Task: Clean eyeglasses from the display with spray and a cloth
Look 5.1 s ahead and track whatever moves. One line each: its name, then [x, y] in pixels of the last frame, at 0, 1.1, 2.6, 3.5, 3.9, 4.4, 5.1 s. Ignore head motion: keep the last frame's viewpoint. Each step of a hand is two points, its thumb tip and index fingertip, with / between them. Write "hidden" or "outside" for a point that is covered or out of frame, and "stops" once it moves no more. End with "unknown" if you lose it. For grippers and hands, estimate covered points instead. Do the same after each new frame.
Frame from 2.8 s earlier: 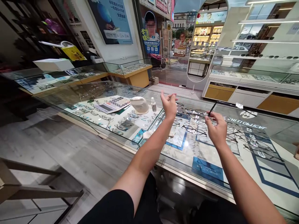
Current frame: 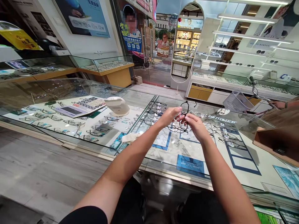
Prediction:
black round-framed eyeglasses: [184, 116] [193, 111] [194, 111] [197, 111] stops
small clear spray bottle: [177, 115] [180, 116] hidden [136, 109] stops
cream cleaning cloth: [130, 138] [130, 138] [130, 138] [147, 139] [148, 137] [167, 123] [183, 117]
left hand: [182, 107]/[178, 118] [188, 112]/[181, 121] unknown
right hand: [184, 117]/[180, 120] [194, 110]/[189, 110] [196, 110]/[191, 110] [198, 110]/[192, 109] [199, 110]/[192, 109] stops

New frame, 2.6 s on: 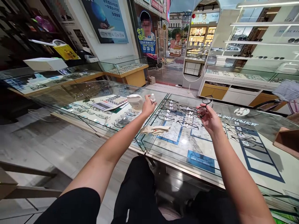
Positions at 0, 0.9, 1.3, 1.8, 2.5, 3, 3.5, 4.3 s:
black round-framed eyeglasses: [205, 106] [207, 106] [207, 106] [208, 105] [208, 104] [196, 111] [193, 113] [193, 112]
cream cleaning cloth: [155, 130] [160, 134] [164, 134] [192, 122] [199, 109] [189, 105] stops
right hand: [206, 105]/[201, 105] [208, 105]/[203, 105] [209, 105]/[203, 104] [210, 105]/[204, 104] [210, 104]/[204, 105] [197, 109]/[192, 112] [193, 111]/[188, 115] [193, 112]/[188, 115]

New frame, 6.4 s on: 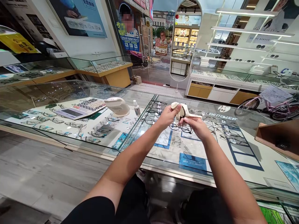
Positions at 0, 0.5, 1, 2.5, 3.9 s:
black round-framed eyeglasses: [184, 119] [183, 120] [183, 120] [193, 110] [192, 109]
cream cleaning cloth: [183, 111] [183, 110] [182, 111] [190, 118] [191, 118]
left hand: [183, 106]/[183, 114] [185, 109]/[185, 114] [186, 109]/[184, 114] [190, 114]/[193, 119] [193, 120]/[195, 112]
right hand: [183, 119]/[179, 124] [184, 118]/[180, 123] [183, 118]/[180, 124] [194, 110]/[188, 112] [193, 110]/[188, 110]

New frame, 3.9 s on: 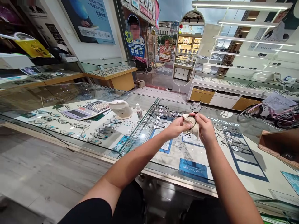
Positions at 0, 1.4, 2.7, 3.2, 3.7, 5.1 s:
black round-framed eyeglasses: [193, 114] [192, 115] [193, 115] [193, 115] [192, 115] [206, 111]
cream cleaning cloth: [192, 123] [189, 127] [188, 125] [189, 128] [189, 128] [188, 125]
left hand: [195, 125]/[197, 117] [191, 116]/[194, 118] [192, 118]/[194, 119] [192, 118]/[195, 119] [193, 119]/[196, 119] [186, 110]/[191, 120]
right hand: [195, 115]/[190, 115] [193, 116]/[191, 118] [194, 116]/[190, 115] [193, 116]/[191, 116] [193, 116]/[190, 115] [208, 111]/[207, 113]

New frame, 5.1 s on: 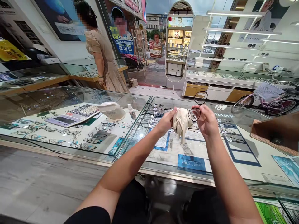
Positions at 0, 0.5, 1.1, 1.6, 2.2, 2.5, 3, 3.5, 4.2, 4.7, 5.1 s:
black round-framed eyeglasses: [198, 106] [187, 110] [188, 110] [204, 104] [204, 104] [196, 115] [191, 121] [179, 106] stops
cream cleaning cloth: [181, 122] [181, 125] [180, 126] [176, 131] [185, 149] stops
left hand: [178, 107]/[184, 116] [186, 118]/[185, 122] [185, 114]/[187, 120] [185, 115]/[182, 125] [194, 133]/[192, 134] [187, 122]/[177, 100] [189, 126]/[184, 109] [178, 110]/[170, 99] [178, 111]/[170, 100] [178, 112]/[167, 101] [178, 112]/[167, 101]
right hand: [200, 106]/[199, 108] [188, 111]/[186, 112] [190, 111]/[188, 112] [206, 104]/[204, 105] [205, 105]/[204, 107] [197, 113]/[197, 117] [192, 118]/[192, 122] [186, 115]/[192, 104] [187, 112]/[196, 108] [186, 112]/[193, 109] [186, 113]/[192, 110]

